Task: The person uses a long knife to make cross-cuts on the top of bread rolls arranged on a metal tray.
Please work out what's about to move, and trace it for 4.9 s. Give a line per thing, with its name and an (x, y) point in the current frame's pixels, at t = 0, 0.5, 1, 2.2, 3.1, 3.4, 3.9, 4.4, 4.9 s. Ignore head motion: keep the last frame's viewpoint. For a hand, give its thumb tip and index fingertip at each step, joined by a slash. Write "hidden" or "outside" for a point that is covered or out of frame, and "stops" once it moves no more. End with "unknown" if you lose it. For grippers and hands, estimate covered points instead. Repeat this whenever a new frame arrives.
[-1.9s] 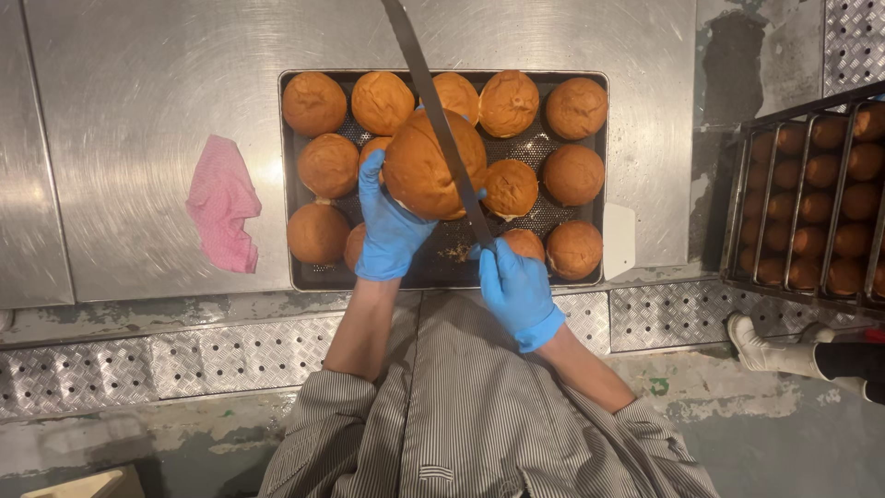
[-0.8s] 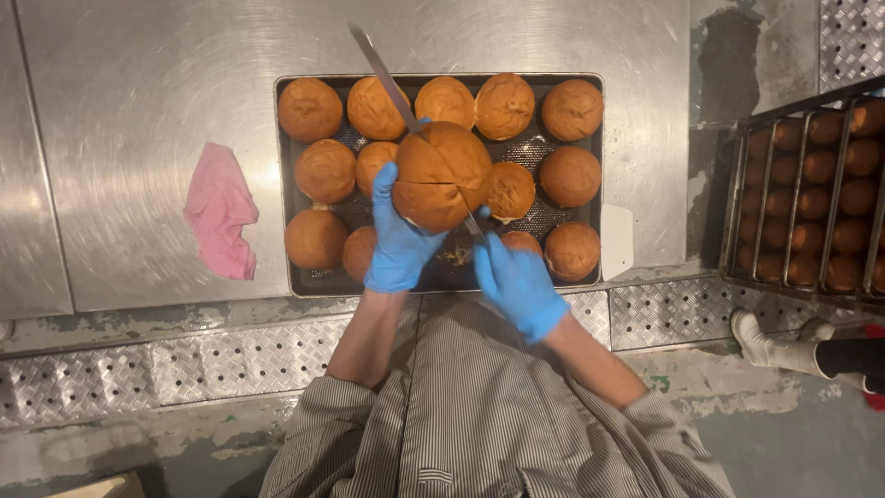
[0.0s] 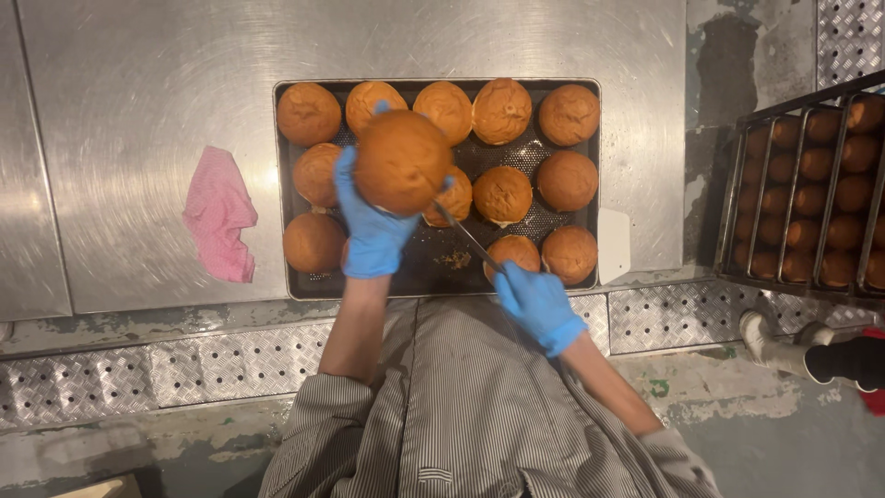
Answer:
long serrated knife: (445, 213) (503, 192) (468, 173) (461, 132) (445, 146) (437, 210) (580, 185) (545, 193) (530, 196)
round bread roll: (402, 162) (414, 158) (444, 176) (459, 180) (458, 174) (394, 157) (438, 242) (443, 259) (443, 259)
round bread roll: (377, 172) (377, 172) (377, 172) (377, 172) (377, 172) (377, 172) (377, 172) (386, 174) (402, 199)
left hand: (345, 151)/(382, 110) (346, 161)/(391, 134) (382, 167)/(418, 131) (404, 161)/(444, 133) (403, 164)/(451, 138) (337, 150)/(371, 110) (425, 240)/(416, 220) (411, 162)/(390, 141) (418, 195)/(385, 168)
right hand: (504, 298)/(502, 277) (525, 277)/(527, 261) (500, 291)/(502, 264) (493, 264)/(492, 260) (488, 265)/(483, 248) (491, 288)/(492, 281) (611, 283)/(597, 281) (584, 284)/(572, 282) (572, 285)/(559, 281)

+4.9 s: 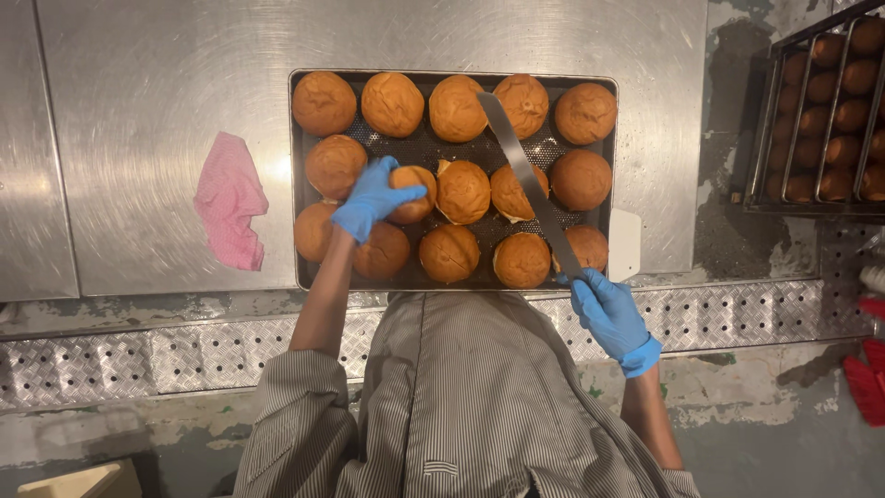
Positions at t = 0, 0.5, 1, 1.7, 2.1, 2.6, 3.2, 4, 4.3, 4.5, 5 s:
long serrated knife: (535, 196) (510, 177) (478, 155) (458, 181) (454, 217) (431, 220) (468, 250) (459, 157) (452, 214) (451, 162) (431, 172)
round bread roll: (408, 194) (416, 176) (448, 193) (437, 190) (407, 175) (397, 181) (320, 155) (442, 189) (401, 176) (447, 197) (431, 188)
left hand: (422, 191)/(389, 163) (376, 147)/(431, 134) (404, 160)/(464, 139) (389, 163)/(441, 131) (347, 157)/(399, 119) (335, 163)/(393, 117) (261, 152)/(313, 101) (389, 165)/(433, 135) (347, 158)/(388, 125) (406, 168)/(437, 144) (386, 159)/(425, 140)
right hand: (574, 287)/(561, 282) (534, 277)/(523, 266) (513, 272)/(508, 255) (507, 284)/(510, 276) (505, 306)/(508, 294) (488, 297)/(496, 295) (528, 306)/(530, 298) (493, 269)/(485, 262) (501, 306)/(502, 295) (494, 274)/(494, 261) (478, 279)/(480, 259)

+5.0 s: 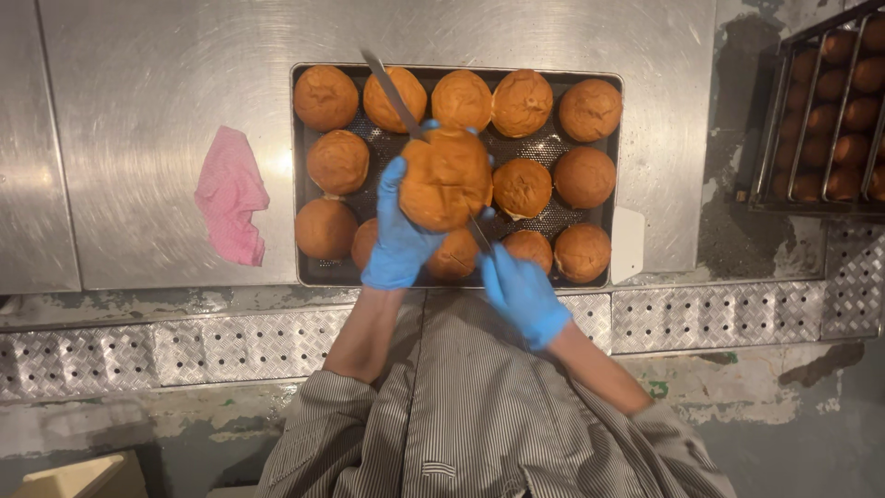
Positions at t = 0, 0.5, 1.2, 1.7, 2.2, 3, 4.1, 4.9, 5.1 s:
long serrated knife: (440, 169) (460, 237) (452, 156) (447, 181) (447, 187) (431, 128) (529, 203) (513, 201) (519, 196)
round bread roll: (444, 178) (379, 150) (423, 150) (412, 149) (413, 148) (444, 156) (403, 179) stops
left hand: (396, 155)/(434, 136) (319, 133)/(362, 92) (364, 149)/(388, 106) (348, 146)/(385, 107) (351, 140)/(398, 105) (392, 150)/(433, 121) (390, 209)/(375, 209) (406, 227)/(392, 208) (398, 101)/(370, 86)
right hand: (485, 276)/(487, 256) (511, 300)/(517, 297) (485, 268)/(477, 259) (489, 285)/(486, 282) (491, 287)/(489, 286) (472, 239)/(474, 233) (559, 285)/(562, 280) (548, 279)/(555, 277) (551, 279)/(554, 279)

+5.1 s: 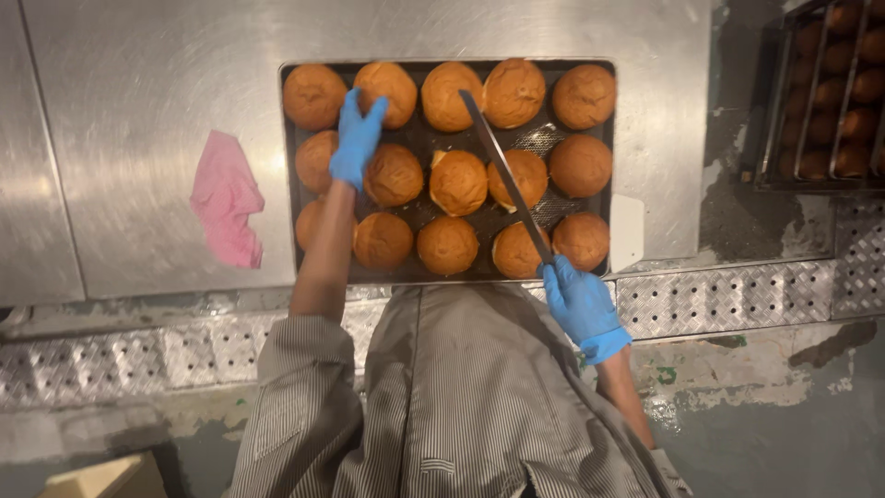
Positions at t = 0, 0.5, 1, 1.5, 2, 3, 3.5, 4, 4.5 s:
long serrated knife: (512, 187) (521, 185) (567, 156) (623, 148) (492, 166) (435, 209) (431, 184) (439, 214) (506, 173)
round bread roll: (384, 94) (396, 88) (503, 188) (522, 215) (496, 198) (414, 171) (438, 182) (386, 164) (333, 150)
left hand: (386, 94)/(357, 79) (380, 86)/(366, 70) (433, 169)/(468, 144) (441, 192)/(492, 179) (418, 163)/(483, 149) (336, 150)/(396, 115) (368, 156)/(416, 119) (330, 148)/(377, 104) (278, 166)/(315, 112)
right hand: (547, 271)/(550, 270) (550, 269)/(556, 266) (540, 240)/(523, 250) (577, 217)/(555, 220) (511, 283)/(511, 270) (483, 294)/(488, 289) (477, 273)/(484, 272) (490, 274)/(496, 267) (534, 272)/(537, 261)

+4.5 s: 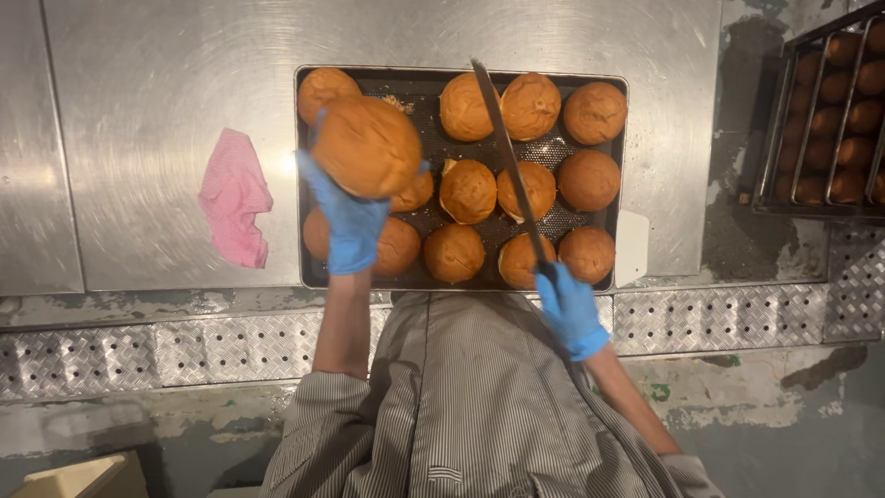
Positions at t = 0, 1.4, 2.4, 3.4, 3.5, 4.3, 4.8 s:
long serrated knife: (514, 180) (447, 208) (436, 211) (461, 167) (448, 157) (467, 128) (461, 124)
round bread roll: (365, 147) (413, 182) (400, 166) (392, 150) (404, 154) (459, 172) (458, 164)
left hand: (294, 162)/(332, 111) (351, 171)/(408, 134) (333, 152)/(397, 113) (312, 148)/(360, 110) (324, 147)/(372, 110) (398, 158)/(439, 119) (404, 149)/(446, 113)
right hand: (539, 279)/(542, 268) (502, 320)/(514, 292) (490, 306)/(498, 287) (501, 287)/(504, 277) (493, 285)/(495, 275) (495, 253)/(503, 239) (491, 260)/(490, 240)

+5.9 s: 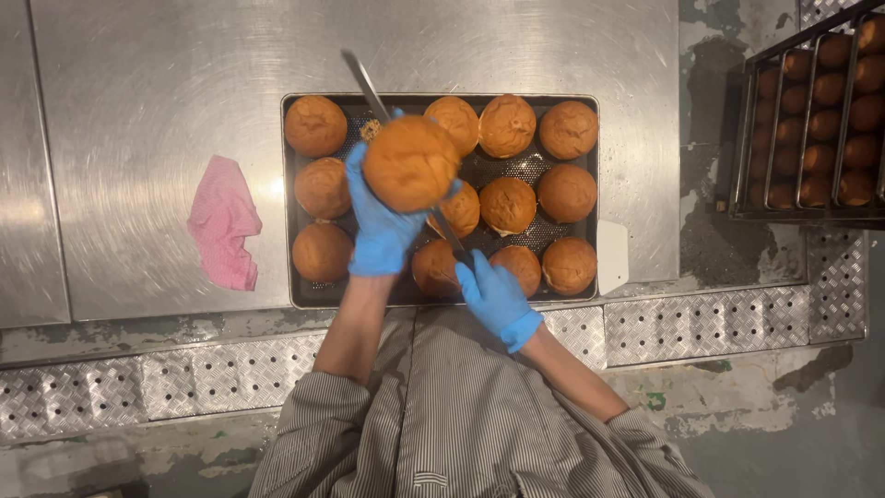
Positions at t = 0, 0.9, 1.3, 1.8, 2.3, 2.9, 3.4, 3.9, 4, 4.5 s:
long serrated knife: (418, 177) (472, 228) (449, 224) (435, 182) (434, 206) (433, 225) (423, 215) (450, 251) (471, 249) (431, 171)
round bread roll: (411, 163) (380, 130) stops
round bread roll: (322, 188) (329, 186) (332, 195) (405, 189) (395, 179) (378, 173) (390, 188) (320, 163) (313, 163) (418, 183)
left hand: (359, 148)/(400, 118) (336, 174)/(312, 163) (342, 195)/(320, 173) (358, 176)/(408, 158) (341, 173)/(387, 142) (327, 165)/(377, 132) (335, 173)/(384, 132) (266, 164)/(318, 123) (250, 173)/(304, 129) (370, 172)/(415, 149)
right hand: (462, 268)/(474, 250) (524, 310)/(534, 294) (509, 304)/(517, 286) (484, 292)/(490, 282) (489, 310)/(498, 295) (489, 316)/(501, 295) (478, 304)/(489, 284) (512, 312)/(520, 299) (522, 314)/(530, 299) (482, 296)/(482, 280)

